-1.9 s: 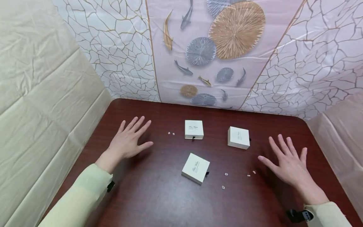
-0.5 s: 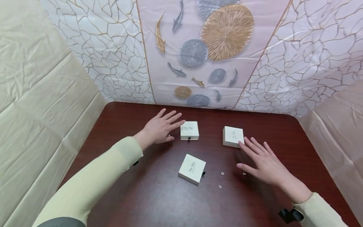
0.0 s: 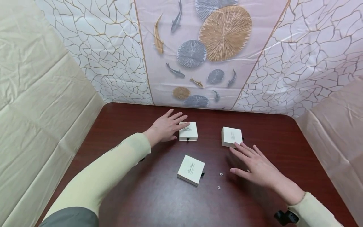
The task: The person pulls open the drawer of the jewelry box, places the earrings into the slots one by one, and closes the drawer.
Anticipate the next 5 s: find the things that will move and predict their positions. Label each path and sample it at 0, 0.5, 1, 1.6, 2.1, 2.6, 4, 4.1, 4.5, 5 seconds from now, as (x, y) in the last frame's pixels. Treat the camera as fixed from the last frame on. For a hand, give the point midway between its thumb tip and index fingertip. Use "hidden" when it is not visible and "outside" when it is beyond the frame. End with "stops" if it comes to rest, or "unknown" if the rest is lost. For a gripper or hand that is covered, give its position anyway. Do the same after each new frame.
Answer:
white drawer-style jewelry box: (188, 131) (188, 131) (189, 132) (191, 133) (191, 133) (191, 132) (191, 130) (191, 130) (188, 128) (177, 123)
right hand: (233, 159) (229, 160) (228, 159) (228, 159) (227, 160) (228, 161) (229, 162) (229, 162) (228, 161) (224, 158)

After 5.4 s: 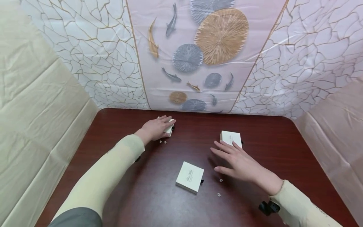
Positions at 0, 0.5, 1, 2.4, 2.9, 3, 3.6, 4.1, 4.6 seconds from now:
white drawer-style jewelry box: (165, 127) (154, 128) (145, 134) (138, 141) stops
left hand: (176, 128) (165, 129) (156, 135) (149, 141) stops
right hand: (216, 158) (205, 150) (199, 146) (160, 138) (155, 138) (154, 139) (153, 140) stops

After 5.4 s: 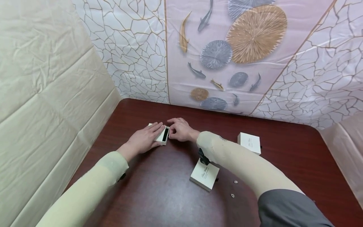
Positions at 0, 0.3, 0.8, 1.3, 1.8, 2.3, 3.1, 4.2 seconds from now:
right hand: (176, 137) (178, 137) (181, 138) (181, 138) (185, 132) (184, 135) (183, 136) (185, 131)

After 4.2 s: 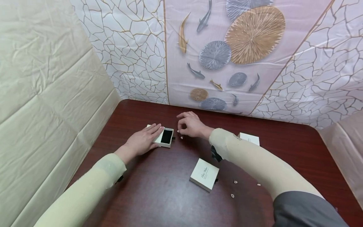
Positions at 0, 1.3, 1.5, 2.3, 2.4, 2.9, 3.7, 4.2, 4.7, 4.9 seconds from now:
small pale stud earring: (178, 131) (167, 134) (167, 134) (166, 129) (166, 129) (166, 133) stops
right hand: (184, 131) (172, 133) (173, 133) (174, 133) (174, 133) (173, 133) (173, 133) (173, 134) (173, 132) (177, 131)

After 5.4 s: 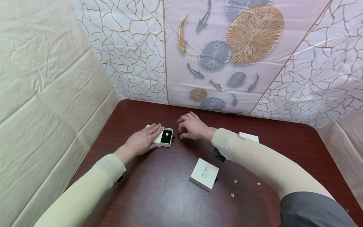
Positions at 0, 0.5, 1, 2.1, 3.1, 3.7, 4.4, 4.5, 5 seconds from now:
small pale stud earring: (181, 137) (181, 137) hidden hidden (175, 133) (167, 135) (166, 138) stops
right hand: (185, 134) (187, 138) (186, 138) (189, 138) (180, 132) (172, 134) (171, 138) stops

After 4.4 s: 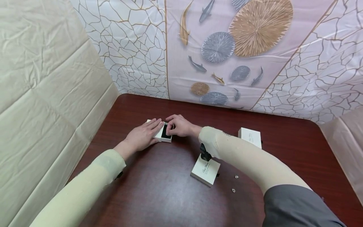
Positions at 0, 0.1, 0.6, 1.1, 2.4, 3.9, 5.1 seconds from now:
right hand: (172, 134) (172, 133) (171, 134) (172, 132) (181, 129) (179, 133) (177, 133)

